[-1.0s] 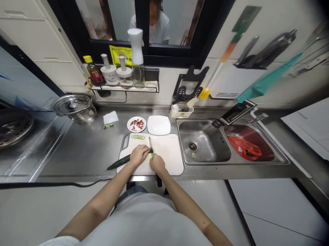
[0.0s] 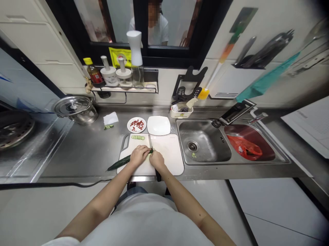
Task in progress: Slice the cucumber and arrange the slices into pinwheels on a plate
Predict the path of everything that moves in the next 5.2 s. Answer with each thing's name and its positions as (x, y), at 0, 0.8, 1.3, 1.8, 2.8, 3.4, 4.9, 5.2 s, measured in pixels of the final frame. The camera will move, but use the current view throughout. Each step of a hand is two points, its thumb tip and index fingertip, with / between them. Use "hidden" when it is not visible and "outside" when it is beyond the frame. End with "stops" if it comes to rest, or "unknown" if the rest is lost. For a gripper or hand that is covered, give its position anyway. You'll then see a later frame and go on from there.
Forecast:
kitchen knife with black handle: (157, 158) (161, 162) (165, 163) (167, 165) (166, 164) (166, 163) (161, 161) (160, 160)
thin round cucumber slice: hidden (154, 151) (154, 151) (155, 150) (148, 140) (146, 138) stops

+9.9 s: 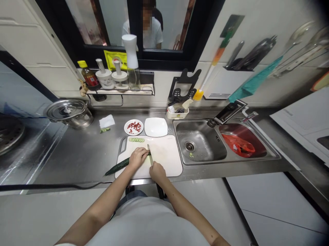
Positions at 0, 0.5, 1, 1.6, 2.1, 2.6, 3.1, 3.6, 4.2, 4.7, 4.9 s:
kitchen knife with black handle: (152, 163) (152, 162) (153, 163) (155, 167) (153, 160) (154, 165) (162, 160) (164, 160) (167, 163) (169, 160) (168, 159)
thin round cucumber slice: hidden hidden hidden hidden hidden (151, 153) (151, 151) (152, 149) (153, 152) (144, 140) (144, 140)
left hand: (148, 153)/(149, 152) (148, 153)/(150, 152) (148, 153)/(150, 152) (148, 153)/(149, 152) (148, 153)/(149, 152) (147, 153)/(149, 152) (138, 146)/(138, 142) (147, 148)/(147, 143) (151, 150)/(151, 150) (142, 140)/(143, 139) (143, 139)/(143, 138)
right hand: (154, 166)/(153, 166) (154, 165)/(153, 164) (155, 166)/(153, 165) (157, 170)/(155, 170) (154, 163)/(153, 162) (156, 167)/(154, 167) (165, 164)/(163, 163) (165, 165)/(165, 156) (170, 166)/(169, 158) (172, 164)/(171, 157) (171, 164)/(170, 158)

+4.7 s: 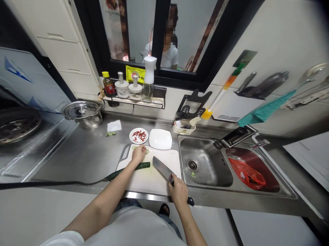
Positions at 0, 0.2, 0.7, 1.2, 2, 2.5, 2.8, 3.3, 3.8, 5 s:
kitchen knife with black handle: (169, 176) (168, 175) (169, 177) (167, 174) (166, 169) (165, 168) (165, 170) (172, 173) (173, 175) (162, 178)
long dark green cucumber: (125, 169) (125, 169) (125, 169) (125, 170) (118, 159) (107, 157) stops
thin round cucumber slice: (147, 151) (146, 151) (146, 151) (146, 150) (146, 150) (146, 150) (146, 150) (146, 150) (146, 150) (144, 163)
left hand: (145, 151)/(145, 150) (145, 150)/(146, 149) (144, 148)/(145, 148) (144, 162)/(142, 159) (127, 159)/(126, 153) (116, 153)/(113, 149) (117, 154)/(112, 149) (136, 153)/(137, 150) (145, 151)/(145, 149) (142, 162)/(143, 161)
right hand: (172, 182)/(172, 174) (171, 182)/(171, 174) (170, 182)/(170, 176) (168, 176)/(167, 175) (168, 173)/(167, 172) (166, 171)/(166, 170) (167, 173)/(167, 172) (172, 173)/(170, 174) (173, 175)/(170, 177) (165, 181)/(163, 182)

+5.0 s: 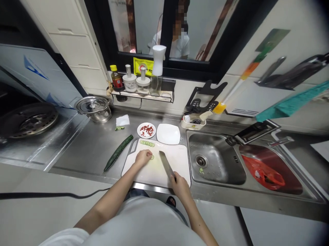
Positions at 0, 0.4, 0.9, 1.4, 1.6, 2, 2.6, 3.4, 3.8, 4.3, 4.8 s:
kitchen knife with black handle: (170, 173) (166, 177) (165, 175) (165, 174) (165, 174) (164, 173) (164, 173) (164, 173) (165, 170) (164, 169) (168, 173)

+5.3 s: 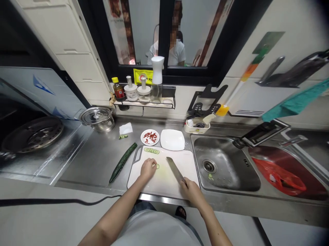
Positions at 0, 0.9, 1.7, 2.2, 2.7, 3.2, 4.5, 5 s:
kitchen knife with black handle: (181, 179) (181, 180) (182, 181) (182, 182) (184, 186) (184, 186) (172, 191) (171, 190)
thin round cucumber slice: (158, 152) (158, 152) (158, 152) (158, 152) (158, 152) (160, 157) (156, 169) (156, 169)
thin round cucumber slice: (157, 166) (157, 165) (145, 155) hidden hidden hidden (144, 156) (144, 156)
left hand: (154, 165)/(156, 165) (155, 165)/(155, 164) (142, 154)/(143, 154) (147, 154)/(147, 151) (157, 152)/(158, 151) (159, 157)/(159, 156) (151, 165)/(154, 163) (152, 166)/(153, 163)
right hand: (183, 181)/(181, 184) (183, 182)/(182, 185) (183, 183)/(182, 187) (184, 184)/(183, 187) (186, 187)/(184, 190) (186, 188)/(185, 191) (175, 194)/(174, 196) (175, 195)/(173, 195)

